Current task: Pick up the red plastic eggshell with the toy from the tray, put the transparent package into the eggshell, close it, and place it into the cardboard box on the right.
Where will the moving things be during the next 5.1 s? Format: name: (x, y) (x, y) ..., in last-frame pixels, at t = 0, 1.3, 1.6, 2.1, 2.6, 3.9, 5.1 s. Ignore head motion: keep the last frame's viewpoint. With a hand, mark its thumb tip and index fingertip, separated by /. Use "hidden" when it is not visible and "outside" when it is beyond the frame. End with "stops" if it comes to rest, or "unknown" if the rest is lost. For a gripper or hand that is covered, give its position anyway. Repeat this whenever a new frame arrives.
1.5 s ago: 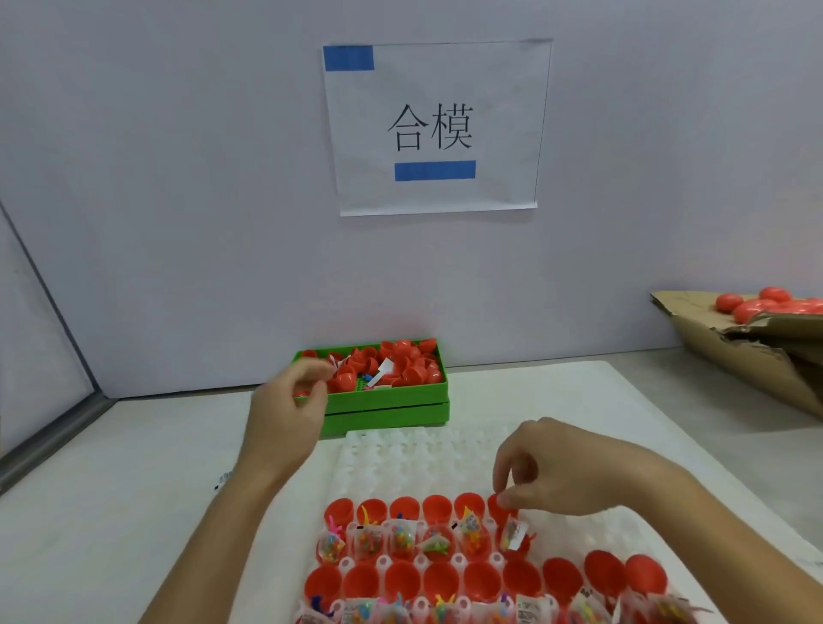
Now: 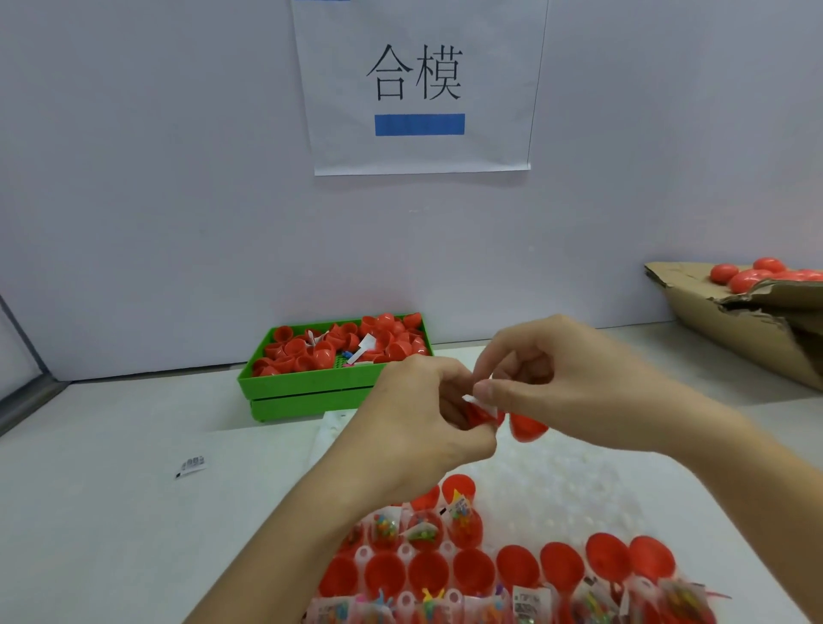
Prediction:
red plastic eggshell with toy packet: (504, 417) (487, 402) (469, 402) (500, 404) (500, 399) (497, 381) (506, 388)
left hand: (491, 425)/(501, 406) (481, 411)/(486, 391) (484, 413)/(485, 407) (496, 413)/(498, 402) (495, 409)/(496, 394) (496, 383)/(485, 365) (484, 363)/(491, 359)
right hand: (469, 384)/(474, 392) (482, 383)/(486, 385) (461, 390)/(459, 391) (482, 363)/(474, 376) (504, 362)/(482, 372) (506, 365)/(475, 355) (495, 364)/(484, 343)

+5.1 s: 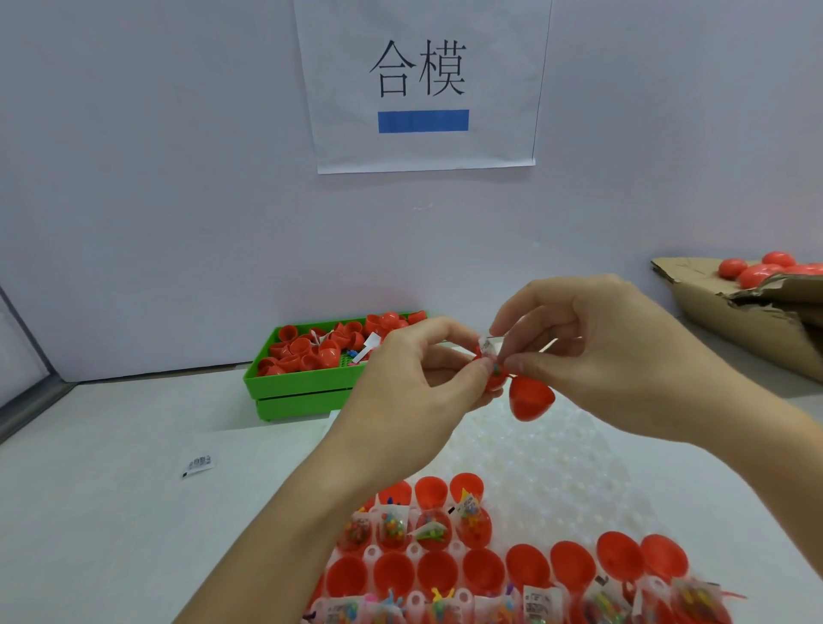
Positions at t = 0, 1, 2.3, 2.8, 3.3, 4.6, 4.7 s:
red plastic eggshell with toy packet: (514, 386) (505, 389) (501, 363) (513, 374) (504, 365) (493, 345) (494, 346)
left hand: (492, 361)/(499, 356) (479, 337)/(498, 356) (490, 354)/(504, 336) (510, 367)/(503, 333) (493, 357)/(493, 335) (492, 359)/(496, 341) (492, 359)/(500, 342)
right hand: (503, 361)/(492, 341) (485, 357)/(483, 368) (486, 355)/(467, 333) (492, 351)/(477, 346) (492, 337)/(467, 298) (492, 366)/(487, 334) (493, 365)/(486, 337)

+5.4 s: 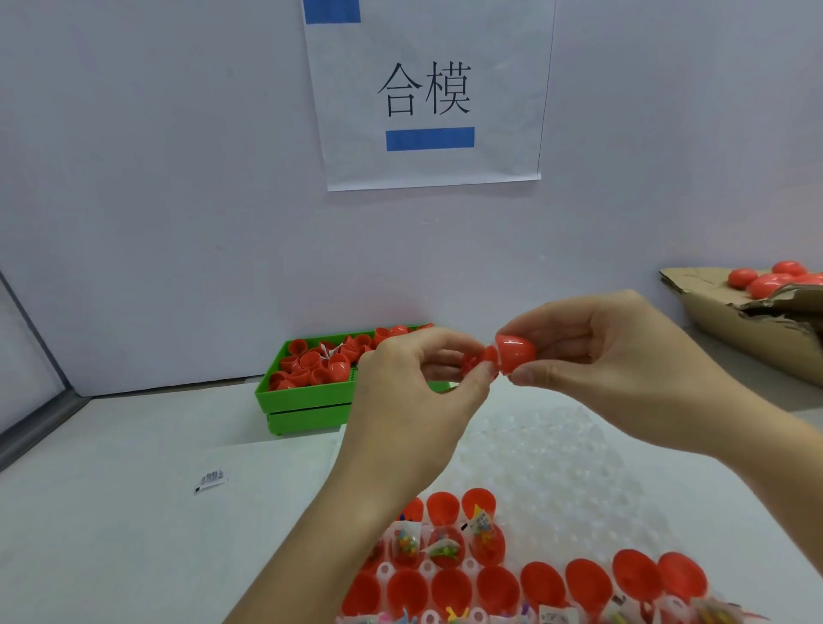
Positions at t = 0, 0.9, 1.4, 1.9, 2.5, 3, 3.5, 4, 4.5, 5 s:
left hand: (504, 358)/(497, 349) (491, 357)/(504, 338) (517, 378)/(500, 329) (502, 363)/(496, 321) (508, 368)/(493, 322) (515, 372)/(500, 327) (507, 389)/(504, 358) (495, 370)/(495, 337) (501, 367)/(500, 324) (494, 378)/(499, 342)
right hand: (506, 382)/(495, 344) (503, 381)/(495, 341) (507, 367)/(498, 336) (508, 351)/(495, 340) (505, 360)/(493, 345) (506, 361)/(498, 354) (509, 375)/(491, 370) (503, 366)/(487, 361) (510, 362)/(492, 358) (510, 371)/(485, 362)

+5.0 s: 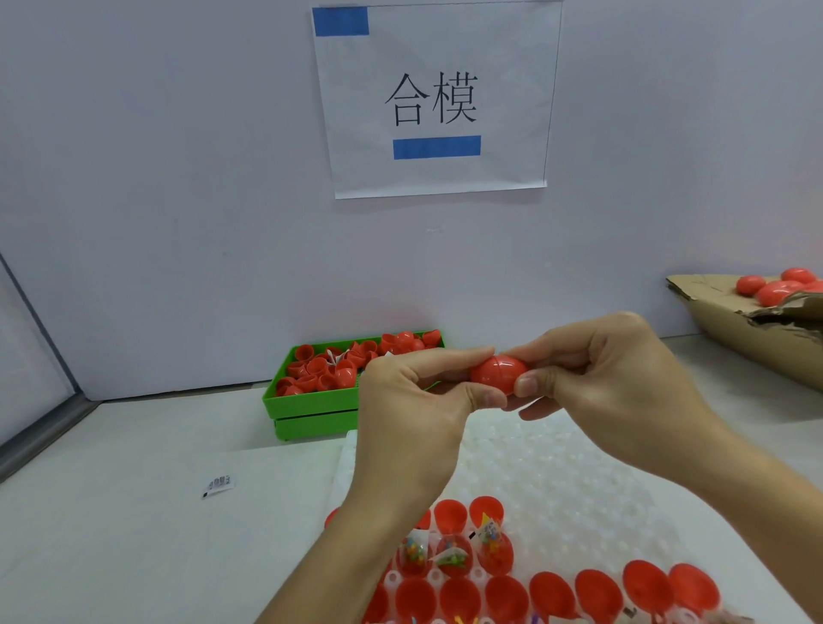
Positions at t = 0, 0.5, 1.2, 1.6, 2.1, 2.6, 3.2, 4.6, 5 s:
red plastic eggshell with toy packet: (499, 374) (499, 370) (503, 361) (508, 357) (504, 363) (510, 363) (498, 370) (495, 333) (478, 356)
left hand: (502, 386)/(507, 351) (528, 386)/(510, 353) (510, 373)/(500, 326) (532, 378)/(505, 313) (492, 346)/(526, 366) (515, 383)/(516, 316) (521, 383)/(521, 351) (513, 369)/(487, 305) (513, 375)/(487, 327)
right hand: (518, 379)/(494, 370) (490, 378)/(463, 362) (518, 343)/(457, 350) (527, 348)/(473, 340) (482, 393)/(473, 325) (530, 340)/(479, 362) (508, 338)/(467, 368) (512, 338)/(499, 324) (500, 356)/(472, 353)

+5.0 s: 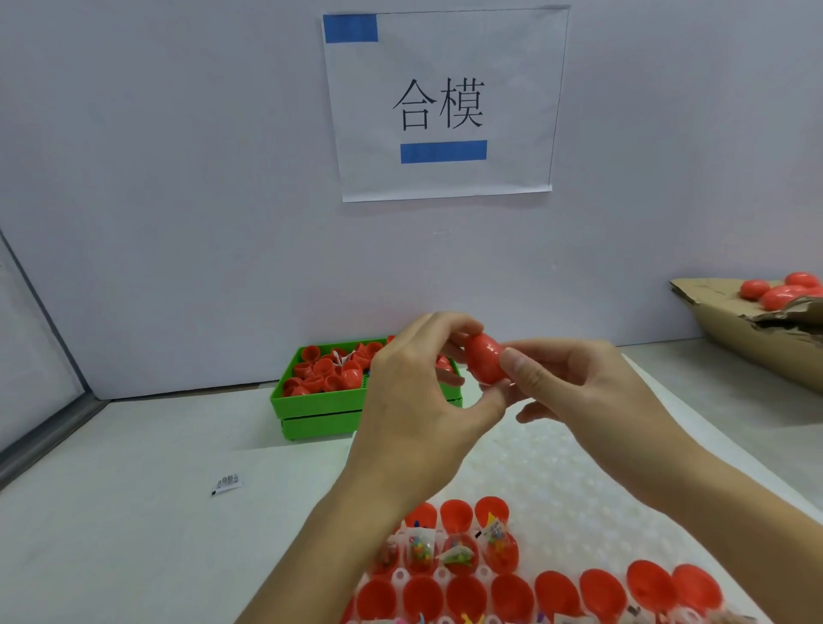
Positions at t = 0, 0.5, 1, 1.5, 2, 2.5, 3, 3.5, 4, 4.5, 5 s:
red plastic eggshell with toy packet: (486, 358) (490, 356) (485, 347) (563, 339) (627, 395) (604, 376) (758, 254) hidden hidden hidden hidden
left hand: (520, 377)/(495, 330) (507, 384)/(494, 317) (517, 375)/(482, 325) (363, 400)/(377, 408) (353, 442)/(368, 427) (353, 442)/(371, 436) (359, 446)/(378, 449) (360, 443)/(374, 445) (352, 444)/(371, 440) (342, 438)/(360, 433) (337, 435)/(359, 435)
right hand: (508, 358)/(479, 355) (507, 363)/(489, 337) (523, 359)/(486, 338) (578, 335)/(551, 346) (635, 394)/(627, 387) (622, 375)/(586, 361) (701, 258)/(745, 255) (656, 401)/(632, 391) (634, 408)/(613, 407) (564, 385)/(552, 396) (471, 496)/(473, 500)

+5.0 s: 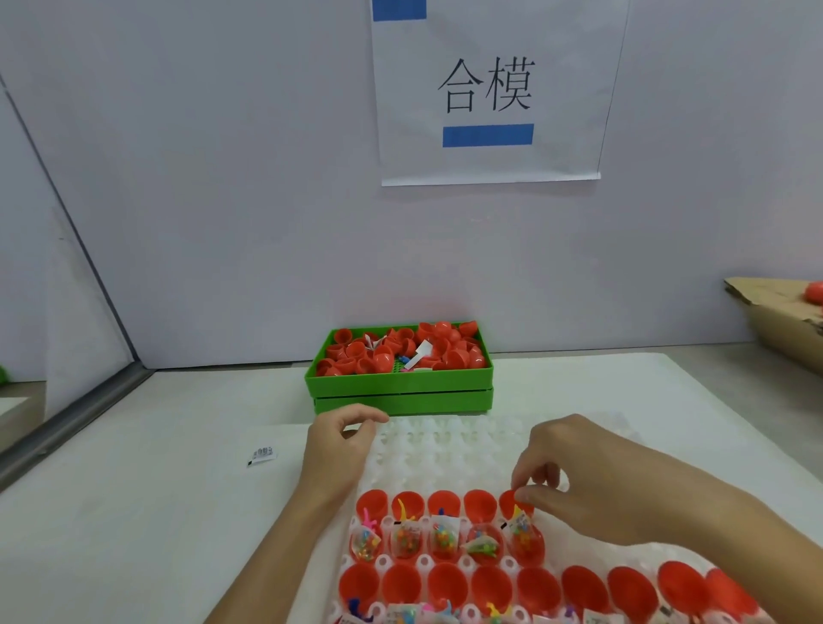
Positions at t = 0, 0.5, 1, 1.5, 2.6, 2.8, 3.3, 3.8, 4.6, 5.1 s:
red plastic eggshell with toy packet: (521, 528) (529, 495) (542, 419) (542, 417) (558, 411) (558, 410) (554, 407) (561, 413) (554, 418) (560, 405)
left hand: (368, 417)/(389, 418) (372, 402)/(397, 401) (598, 472)/(542, 387) (563, 442)/(546, 400) (570, 431)/(540, 408) (571, 429)/(540, 393) (567, 423)/(535, 389) (571, 429)/(541, 395) (569, 433)/(540, 379) (566, 390)/(547, 374)
right hand: (503, 486)/(503, 490) (525, 457)/(543, 476) (556, 397)/(575, 415) (542, 384)/(523, 393) (550, 382)/(548, 386) (548, 377)/(548, 387) (551, 375)/(541, 395) (550, 380)/(549, 400) (542, 396)/(545, 405) (546, 380)/(543, 384)

